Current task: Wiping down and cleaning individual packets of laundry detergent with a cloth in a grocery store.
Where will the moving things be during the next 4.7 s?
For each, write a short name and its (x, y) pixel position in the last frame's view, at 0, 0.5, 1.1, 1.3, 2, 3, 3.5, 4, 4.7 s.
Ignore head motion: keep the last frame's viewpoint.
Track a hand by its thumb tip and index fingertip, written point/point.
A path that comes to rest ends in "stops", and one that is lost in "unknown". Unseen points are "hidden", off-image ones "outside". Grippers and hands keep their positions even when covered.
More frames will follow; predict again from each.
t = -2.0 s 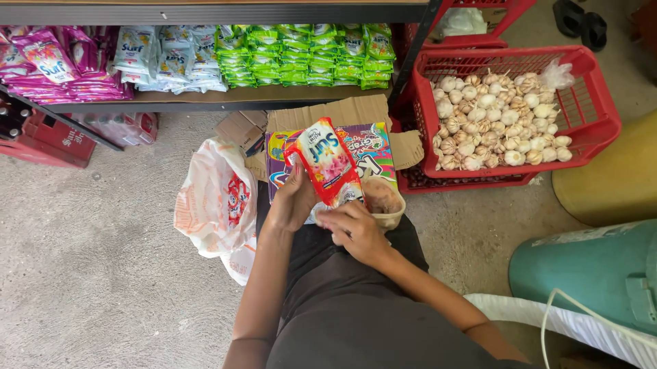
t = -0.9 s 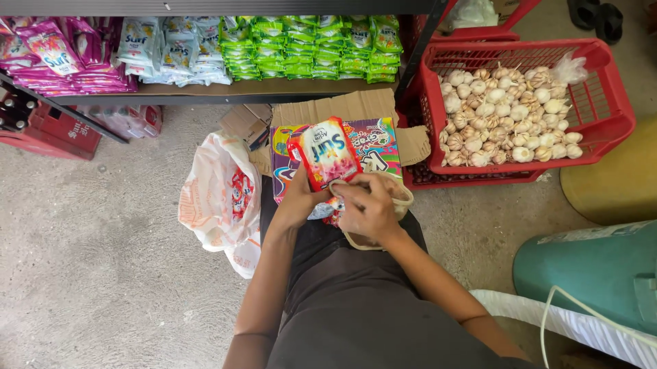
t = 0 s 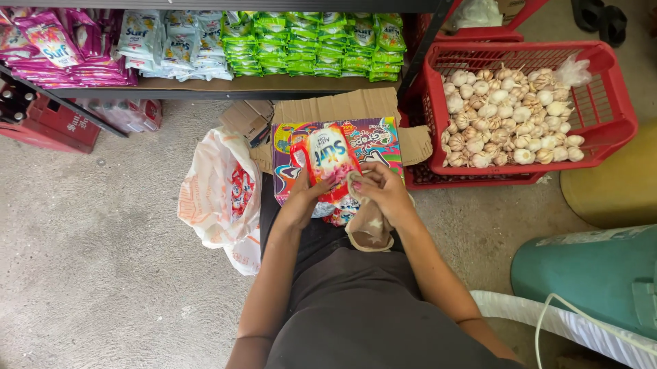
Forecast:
strip of red Surf detergent packets: (328, 161) (326, 169) (324, 171) (326, 171) (332, 179) (343, 176) (340, 177) (334, 168) (327, 169)
beige cloth with star pattern: (370, 220) (369, 222) (371, 217) (369, 220) (377, 213) (380, 217) (384, 193) (382, 195) (359, 223)
left hand: (335, 184)/(324, 158) (344, 191)/(334, 174) (338, 194)/(328, 176) (344, 199)/(336, 179) (344, 212)/(339, 183) (322, 185)/(342, 170) (326, 175)/(349, 188) (293, 155)/(339, 154) (288, 163)/(328, 155)
right hand: (354, 187)/(359, 166) (356, 188)/(356, 181) (374, 172)/(377, 165) (351, 184)/(352, 174) (352, 166)/(356, 157) (369, 203)/(371, 192) (385, 144)/(413, 129) (344, 234)/(332, 226) (355, 189)/(355, 177)

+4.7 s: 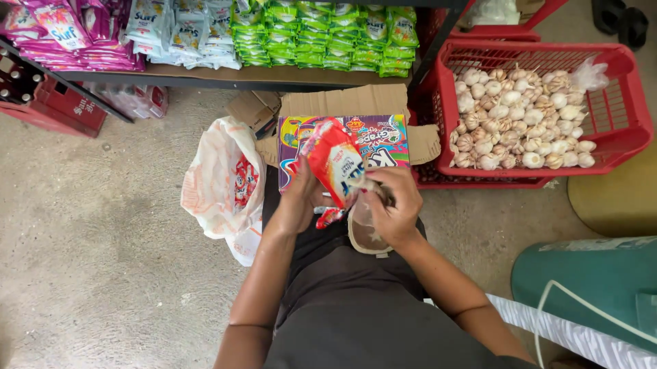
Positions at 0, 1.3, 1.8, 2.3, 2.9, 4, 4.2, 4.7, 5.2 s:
strip of red Surf detergent packets: (337, 164) (348, 160) (335, 154) (322, 156) (318, 157) (328, 164) (332, 166) (324, 159) (326, 163)
beige cloth with star pattern: (368, 220) (385, 220) (366, 205) (364, 207) (367, 213) (373, 220) (381, 221) (389, 192) (387, 195)
left hand: (298, 156)/(339, 149) (278, 135)/(323, 130) (327, 164)/(358, 164) (305, 154)/(341, 150) (295, 150)/(330, 146) (342, 179)/(337, 168) (341, 179)/(341, 170) (325, 169)/(334, 168) (305, 168)/(332, 165)
right hand: (365, 185)/(365, 174) (387, 199)/(374, 165) (354, 173)/(350, 165) (356, 200)/(339, 191) (364, 186)/(345, 179) (363, 198)/(368, 194) (367, 201)/(371, 198) (329, 204)/(331, 194) (330, 213)/(321, 205)

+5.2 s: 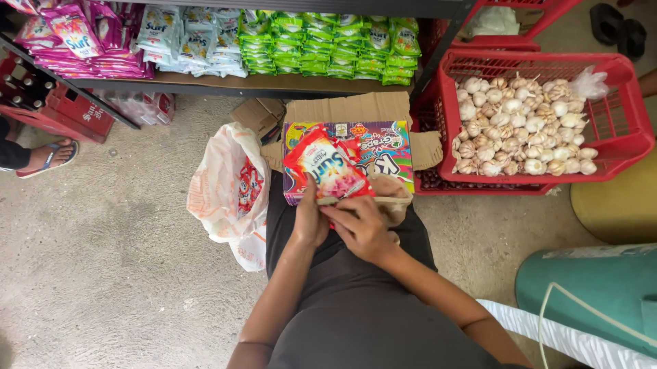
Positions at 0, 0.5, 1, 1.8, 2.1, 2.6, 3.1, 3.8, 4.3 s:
strip of red Surf detergent packets: (327, 167) (326, 178) (326, 180) (335, 188) (337, 190) (338, 188) (342, 188) (351, 181) (357, 188)
beige cloth with star pattern: (388, 199) (374, 223) (370, 220) (378, 217) (381, 217) (381, 224) (382, 224) (390, 217) (402, 205)
left hand: (307, 172)/(334, 169) (337, 188)/(334, 178) (344, 201)/(334, 186) (339, 218)/(335, 195) (348, 208)/(343, 193) (344, 195)/(345, 197) (337, 190)/(349, 203) (358, 226)/(361, 205) (338, 193)/(359, 198)
right hand: (332, 216)/(323, 209) (345, 187)/(349, 171) (353, 181)/(360, 168) (369, 170)/(375, 161) (362, 171)/(371, 165) (366, 194)/(366, 174) (370, 191)/(366, 197) (396, 174)/(388, 174) (422, 133)/(414, 141)

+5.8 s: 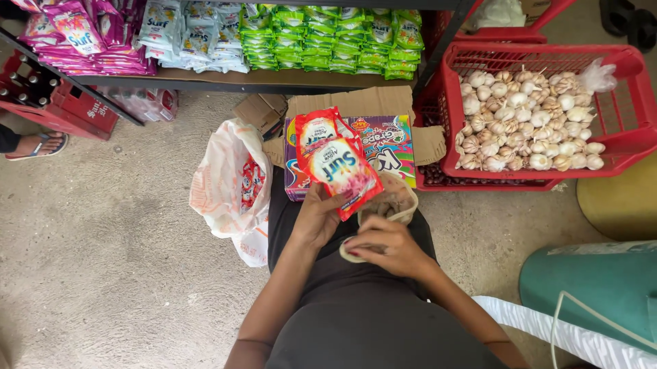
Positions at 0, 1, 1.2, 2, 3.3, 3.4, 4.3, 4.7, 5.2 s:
strip of red Surf detergent packets: (338, 166) (332, 165) (335, 163) (346, 171) (339, 149) (336, 148) (329, 146) (329, 165) (328, 156)
beige cloth with star pattern: (387, 208) (382, 212) (381, 211) (386, 234) (374, 196) (373, 197) (369, 197) (369, 214) (378, 198)
left hand: (346, 196)/(336, 172) (348, 197)/(331, 177) (354, 204)/(338, 183) (342, 192)/(360, 183) (325, 161)/(350, 150) (320, 163)/(350, 153) (314, 171)/(345, 164) (335, 183)/(341, 173) (382, 211)/(332, 160)
right hand: (353, 250)/(347, 247) (398, 204)/(397, 198) (368, 204)/(370, 198) (372, 206)/(367, 191) (332, 199)/(325, 182) (337, 192)/(328, 178) (333, 193)/(324, 166) (354, 168)/(346, 147) (336, 182)/(334, 154)

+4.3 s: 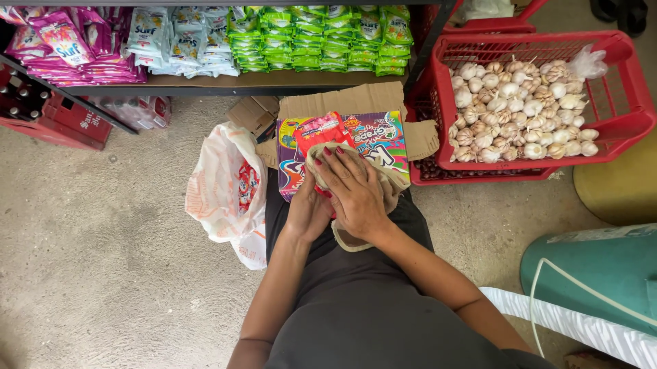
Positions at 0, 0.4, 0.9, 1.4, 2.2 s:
strip of red Surf detergent packets: (319, 141) (320, 161) (319, 151) stops
beige cloth with star pattern: (361, 191) (362, 208) (371, 192) stops
left hand: (306, 167)/(336, 160) (328, 179)/(333, 169) (375, 204)/(323, 156) (386, 215)/(326, 156) (377, 216)/(319, 158)
right hand: (325, 189)/(314, 161) (345, 163)/(337, 142) (329, 178)/(326, 150) (335, 180)/(326, 153) (336, 182)/(323, 153)

